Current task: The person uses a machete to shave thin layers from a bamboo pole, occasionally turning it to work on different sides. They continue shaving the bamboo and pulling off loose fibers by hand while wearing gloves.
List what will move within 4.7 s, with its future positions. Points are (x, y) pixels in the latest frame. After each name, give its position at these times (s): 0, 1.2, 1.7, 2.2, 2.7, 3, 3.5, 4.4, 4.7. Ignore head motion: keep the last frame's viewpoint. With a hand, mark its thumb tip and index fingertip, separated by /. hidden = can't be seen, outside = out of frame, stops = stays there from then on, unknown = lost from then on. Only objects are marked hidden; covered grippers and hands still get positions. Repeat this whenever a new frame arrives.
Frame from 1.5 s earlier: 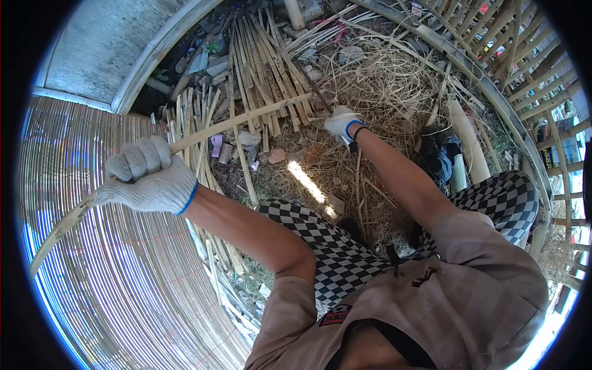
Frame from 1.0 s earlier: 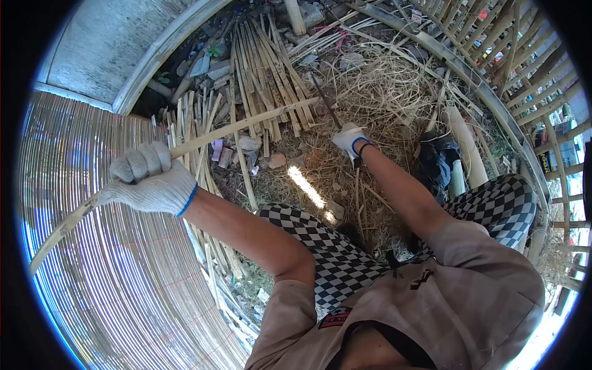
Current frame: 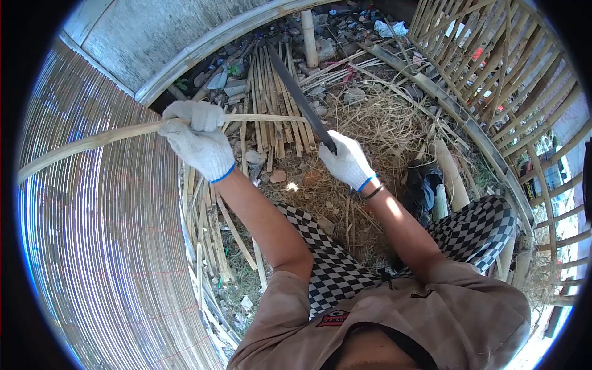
long flat bamboo strip: (166, 125) (180, 138) (183, 143) (181, 142) (203, 136) (219, 132) (223, 126) stops
machete: (303, 104) (314, 119) (310, 125) (284, 112) (276, 111) (293, 115) (300, 115) (313, 121) (321, 122)
left hand: (158, 129)/(189, 123) (148, 166)/(201, 134) (142, 174)/(200, 143) (140, 169)/(189, 148) (146, 166)/(202, 148) (139, 169)/(187, 149) (140, 162)/(190, 143) (134, 167)/(181, 149) (132, 167)/(179, 149)
right hand: (323, 147)/(326, 143) (325, 139)/(328, 154) (325, 141)/(326, 156) (312, 153)/(316, 155) (309, 151)/(312, 147) (315, 146)/(320, 146) (322, 147)/(324, 145) (332, 149)/(334, 149) (336, 148)/(340, 150)

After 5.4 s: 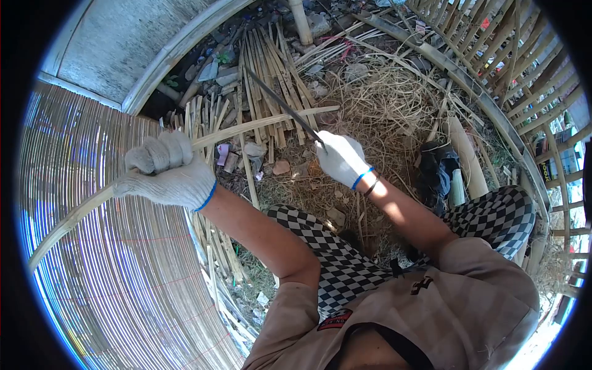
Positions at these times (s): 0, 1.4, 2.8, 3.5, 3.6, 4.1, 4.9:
long flat bamboo strip: (196, 144) (188, 162) (197, 210) (315, 111) (329, 111) (359, 88) (341, 86)
machete: (289, 110) (333, 112) (356, 141) stops
left hand: (115, 202)/(156, 178) (123, 210)/(154, 189) (101, 233)/(145, 189) (282, 76)/(306, 66) (310, 71)/(324, 58) (373, 103)/(368, 81) (366, 108)/(351, 69)
right hand: (319, 144)/(321, 143) (344, 132)/(347, 132) (389, 158)/(378, 120) (374, 179)/(380, 178) (374, 173)/(383, 170) (374, 117)/(372, 112) (415, 118)/(420, 74)

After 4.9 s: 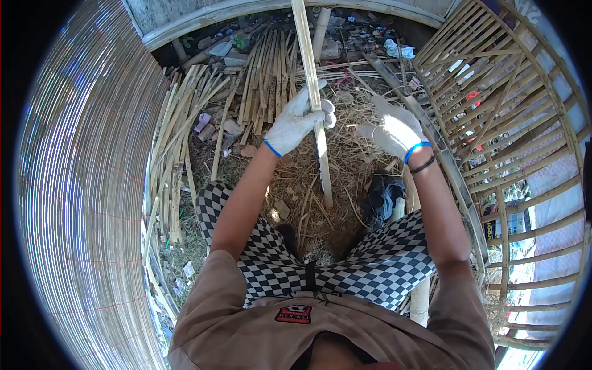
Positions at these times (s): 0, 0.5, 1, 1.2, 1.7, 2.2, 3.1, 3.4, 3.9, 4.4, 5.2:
long flat bamboo strip: (314, 92) (292, 94) (233, 90) (240, 87) (210, 81) (234, 88) (263, 91) (261, 99) (257, 103) (271, 100) (258, 114)
left hand: (325, 113)/(326, 84) (285, 81)/(299, 69) (203, 69)/(209, 64) (207, 66)/(219, 58) (177, 77)/(193, 47) (186, 78)/(198, 55) (156, 85)/(181, 76) (142, 91)/(170, 94) (125, 104)/(152, 106) (141, 98)/(158, 95) (138, 98)/(156, 97)
right hand: (359, 130)/(377, 103) (322, 166)/(327, 167) (338, 183)/(349, 183) (342, 179)/(353, 177) (346, 148)/(344, 126) (363, 135)/(360, 112) (367, 124)/(357, 108) (360, 125)/(356, 113) (358, 126)/(359, 116) (359, 121)/(355, 100) (349, 134)/(344, 138)

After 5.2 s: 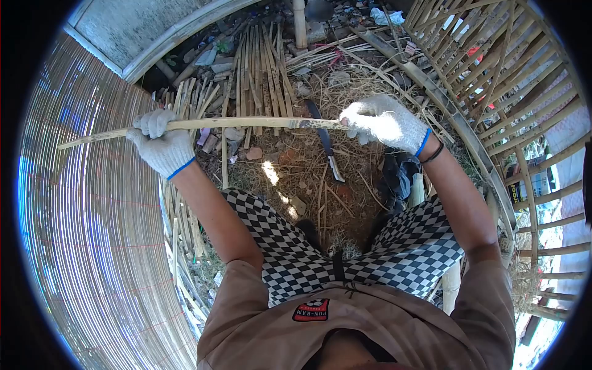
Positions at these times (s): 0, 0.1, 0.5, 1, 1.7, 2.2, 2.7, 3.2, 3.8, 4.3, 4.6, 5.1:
long flat bamboo strip: (245, 122) (244, 121) (243, 122) (167, 132) (149, 115) (157, 113) (168, 115) (164, 130) (163, 133) (165, 131) (164, 127) (184, 107)
machete: (326, 141) (326, 141) (326, 141) (326, 141) (325, 135) (246, 100) (245, 98) (271, 104) (264, 107) (255, 108) (275, 109) (281, 102)
left hand: (124, 136)/(140, 131) (125, 137)/(139, 130) (124, 137)/(140, 134) (103, 167)/(121, 154) (150, 110)/(171, 111) (158, 105)/(177, 101) (152, 110)/(179, 105) (140, 128)/(166, 123) (139, 135)/(167, 134) (140, 132)/(167, 129) (142, 129)/(172, 128) (154, 108)/(184, 111)
right hand: (348, 121)/(345, 125) (348, 124)/(344, 125) (346, 124)/(346, 128) (322, 160)/(329, 145) (322, 152)/(334, 151) (261, 140)/(269, 136) (272, 134)/(273, 127) (275, 132)/(277, 124) (272, 138)/(275, 132) (270, 137)/(273, 132) (283, 138)/(287, 133) (293, 132)/(294, 128)

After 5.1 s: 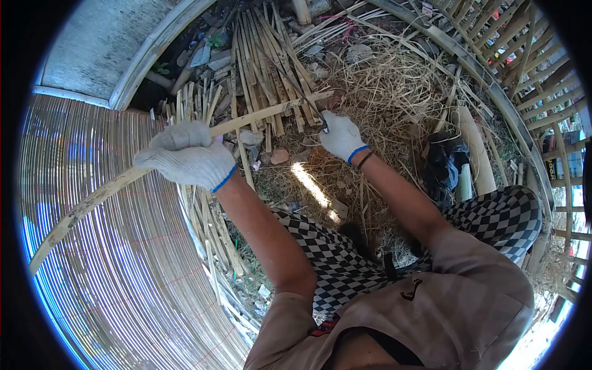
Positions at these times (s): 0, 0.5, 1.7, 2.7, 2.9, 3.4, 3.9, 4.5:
long flat bamboo strip: (176, 149) (200, 135) (161, 160) (146, 171) (150, 157) (151, 166) (129, 191) (185, 178)
machete: (301, 92) (303, 87) (289, 99) (338, 111) (297, 100) (338, 112) (350, 110) (351, 135)
left hand: (134, 168)/(177, 152) (131, 170)/(174, 157) (132, 151)/(176, 162) (137, 149)/(176, 162) (141, 135)/(182, 152) (138, 145)/(178, 160) (115, 179)/(149, 186) (126, 180)/(138, 174)
right hand: (325, 130)/(325, 124) (322, 121)/(322, 117) (326, 149)/(325, 138) (338, 142)/(344, 134) (321, 145)/(323, 131) (340, 132)/(343, 120) (356, 137)/(362, 132) (414, 222)/(418, 198)

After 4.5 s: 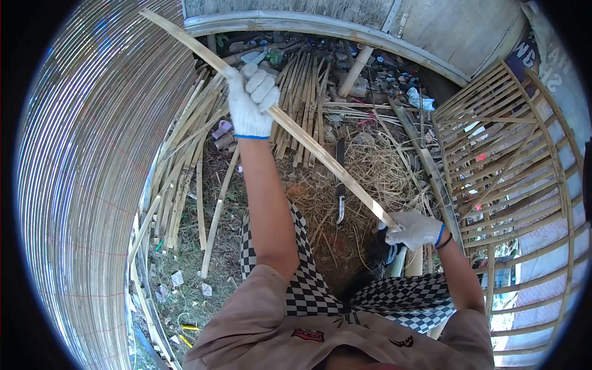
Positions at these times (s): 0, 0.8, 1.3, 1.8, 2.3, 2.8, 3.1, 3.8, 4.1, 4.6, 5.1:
long flat bamboo strip: (278, 115) (334, 156) (351, 144) (352, 129) hidden hidden hidden hidden hidden hidden hidden
narrow rough bamboo strip: hidden hidden hidden hidden hidden hidden (185, 176) (198, 169) (201, 150) (188, 116) (107, 114)
left hand: (224, 69)/(247, 77) (331, 136)/(328, 137) (365, 159)/(365, 161) (360, 142)/(360, 142) (247, 124)/(239, 121) (182, 228)/(174, 225) (184, 224)/(182, 227) (193, 201)/(189, 193) (148, 186)/(178, 168) (189, 129)/(188, 129) unknown
right hand: (386, 243)/(389, 232) (390, 248)/(389, 246) (383, 217)/(378, 223) (371, 220)/(362, 214) (369, 245)/(366, 225) (377, 265)/(375, 242) (381, 265)/(379, 241) (379, 273)/(381, 253) (382, 274)/(383, 254) (386, 272)/(388, 252) (397, 265)/(400, 245)

